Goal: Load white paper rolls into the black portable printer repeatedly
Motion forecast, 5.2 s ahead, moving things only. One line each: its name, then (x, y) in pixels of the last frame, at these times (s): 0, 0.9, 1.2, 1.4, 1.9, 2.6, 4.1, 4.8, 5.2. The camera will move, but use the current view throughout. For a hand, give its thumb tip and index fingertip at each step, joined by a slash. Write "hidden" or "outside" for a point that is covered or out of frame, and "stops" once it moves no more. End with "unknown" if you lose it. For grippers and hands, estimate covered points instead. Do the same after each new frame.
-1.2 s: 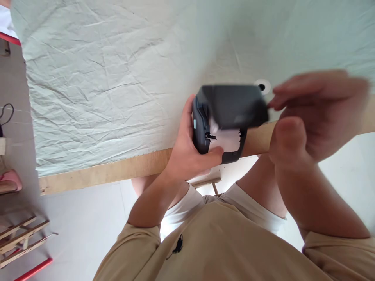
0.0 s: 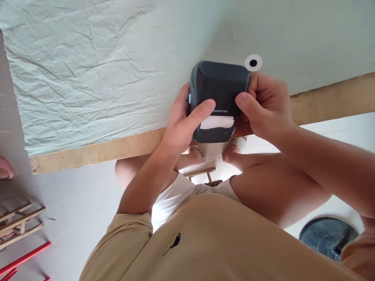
black portable printer: (218, 101) (215, 96) (216, 99) (215, 98) (212, 99) (214, 104) (211, 90) stops
thin white paper roll with wide black core: (217, 123) (217, 115) (217, 117) (217, 117) (213, 112) (214, 120) (318, 40) (292, 43) (292, 43)
white paper roll with narrow core: (253, 64) (253, 64) (253, 64) (253, 64) (253, 64) (253, 64) (253, 64) (253, 64) (243, 68)
left hand: (214, 86)/(211, 90) (214, 71)/(209, 84) (213, 79)/(210, 83) (213, 78)/(209, 83) (202, 103)/(199, 90) (188, 82)/(198, 94) (195, 82)/(200, 92) (192, 85)/(199, 91) (195, 87)/(199, 94)
right hand: (232, 94)/(256, 104) (216, 93)/(254, 106) (219, 93)/(251, 106) (219, 96)/(251, 108) (224, 107)/(253, 105) (221, 107)/(252, 114) (283, 59)/(282, 38) (236, 82)/(241, 53) (240, 83)/(235, 53)

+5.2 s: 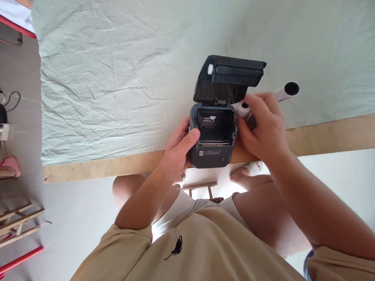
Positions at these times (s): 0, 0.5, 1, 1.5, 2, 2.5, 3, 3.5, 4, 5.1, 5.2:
thin white paper roll with wide black core: (284, 93) (284, 93) (284, 93) (284, 93) (284, 93) (284, 93) (284, 93) (284, 93) (284, 93) (240, 121) (226, 124)
white paper roll with narrow core: (242, 108) (221, 123) (219, 137) (221, 153) (218, 152) (214, 150) (222, 134) (296, 98) (247, 114) hidden hidden
left hand: (199, 126)/(202, 126) (210, 130)/(208, 117) (219, 149)/(198, 107) (218, 151)/(205, 110) (202, 131)/(209, 109) (188, 110)/(200, 126) (209, 125)/(213, 122) (203, 122)/(209, 120) (201, 124)/(208, 121) (209, 126)/(207, 119) (209, 127)/(207, 118)
right hand: (240, 117)/(235, 95) (224, 122)/(221, 135) (241, 133)/(249, 119) (228, 139)/(229, 107) (223, 144)/(228, 104) (223, 145)/(232, 110) (234, 122)/(228, 121) (267, 112)/(258, 99) (232, 126)/(243, 100) (243, 126)/(241, 114) (235, 127)/(222, 127)

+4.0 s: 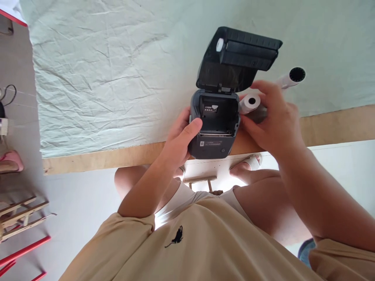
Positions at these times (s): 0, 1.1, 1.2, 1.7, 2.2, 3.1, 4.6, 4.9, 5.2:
black portable printer: (216, 113) (217, 113) (217, 113) (216, 113) (216, 120) (217, 122) (216, 114) stops
thin white paper roll with wide black core: (289, 80) (242, 108) (227, 112) (218, 125) (219, 140) (217, 141) (321, 80) (303, 83) (303, 83)
left hand: (201, 112)/(208, 110) (209, 113)/(207, 108) (209, 115)/(207, 108) (215, 132)/(199, 94) (212, 138)/(202, 98) (190, 102)/(202, 113) (204, 113)/(206, 112) (200, 111)/(204, 111) (204, 112)/(206, 111)
right hand: (233, 117)/(245, 89) (244, 114)/(242, 101) (236, 116)/(223, 115) (233, 127)/(232, 130) (238, 125)/(254, 142) (226, 134)/(250, 136) (290, 86)/(284, 79) (281, 98)/(285, 66) (239, 115)/(234, 93)

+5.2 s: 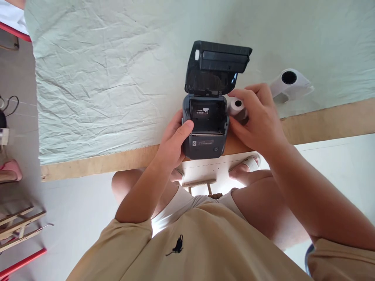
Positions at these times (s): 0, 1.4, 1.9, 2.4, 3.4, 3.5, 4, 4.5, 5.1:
black portable printer: (207, 116) (206, 119) (207, 125) (205, 123) (209, 120) (205, 118) (204, 113) (205, 114) (205, 115)
thin white paper roll with wide black core: (282, 84) (282, 84) (282, 84) (282, 84) (282, 84) (282, 84) (282, 84) (278, 85) (216, 112)
white paper roll with narrow core: (235, 106) (209, 128) (208, 143) (203, 142) (212, 123) (216, 117) (250, 96) (241, 101) (241, 101)
left hand: (193, 114)/(197, 114) (209, 141)/(196, 102) (201, 131)/(199, 105) (171, 102)/(196, 116) (193, 111)/(203, 109) (190, 108)/(199, 109) stops
right hand: (230, 117)/(223, 97) (255, 114)/(261, 59) (213, 131)/(214, 96) unknown

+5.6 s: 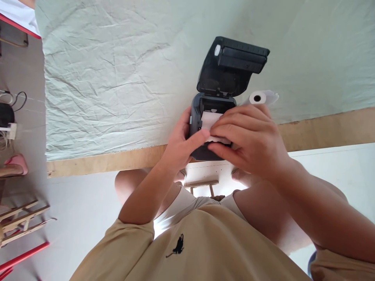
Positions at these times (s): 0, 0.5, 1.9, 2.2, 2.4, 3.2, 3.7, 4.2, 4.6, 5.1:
black portable printer: (214, 117) (215, 125) (216, 126) (218, 121) (220, 121) (217, 118) (216, 119) (218, 119) (215, 119) (216, 126)
thin white paper roll with wide black core: (214, 123) (218, 142) (214, 144) (218, 128) (222, 125) (317, 80) (311, 79) stops
white paper roll with narrow core: (255, 99) (255, 99) (255, 99) (255, 99) (255, 99) (255, 99) (251, 101) (229, 112) (220, 124) (219, 142)
left hand: (209, 125)/(206, 109) (217, 142)/(199, 100) (190, 105)/(198, 118) (197, 108)/(210, 111) (203, 115)/(216, 113) (201, 108)/(208, 113) (198, 107)/(207, 114) (209, 116)/(202, 102) (213, 124)/(202, 103) (218, 135)/(203, 105)
right hand: (213, 133)/(216, 140) (270, 121)/(286, 89) (226, 138)/(252, 137) (251, 112)/(271, 129) (230, 122)/(226, 122) (289, 85)/(296, 67) (241, 111)/(240, 90) (235, 109)/(218, 104) (219, 131)/(223, 142) (250, 111)/(250, 81)

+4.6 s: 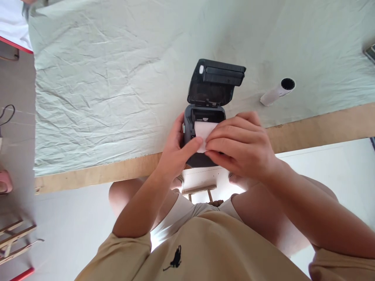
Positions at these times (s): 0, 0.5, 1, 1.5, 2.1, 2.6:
white paper roll with narrow core: (207, 132) (209, 148) (209, 149) (202, 148) (211, 130) (213, 131)
left hand: (202, 132)/(192, 111) (208, 141)/(193, 113) (198, 126)/(200, 114) (182, 112)/(190, 129) (194, 119)/(203, 121) (200, 125)/(206, 125)
right hand: (208, 138)/(212, 148) (236, 118)/(233, 91) (213, 136)/(211, 105) (211, 142)/(215, 111) (246, 103)/(249, 102) (219, 136)/(207, 125)

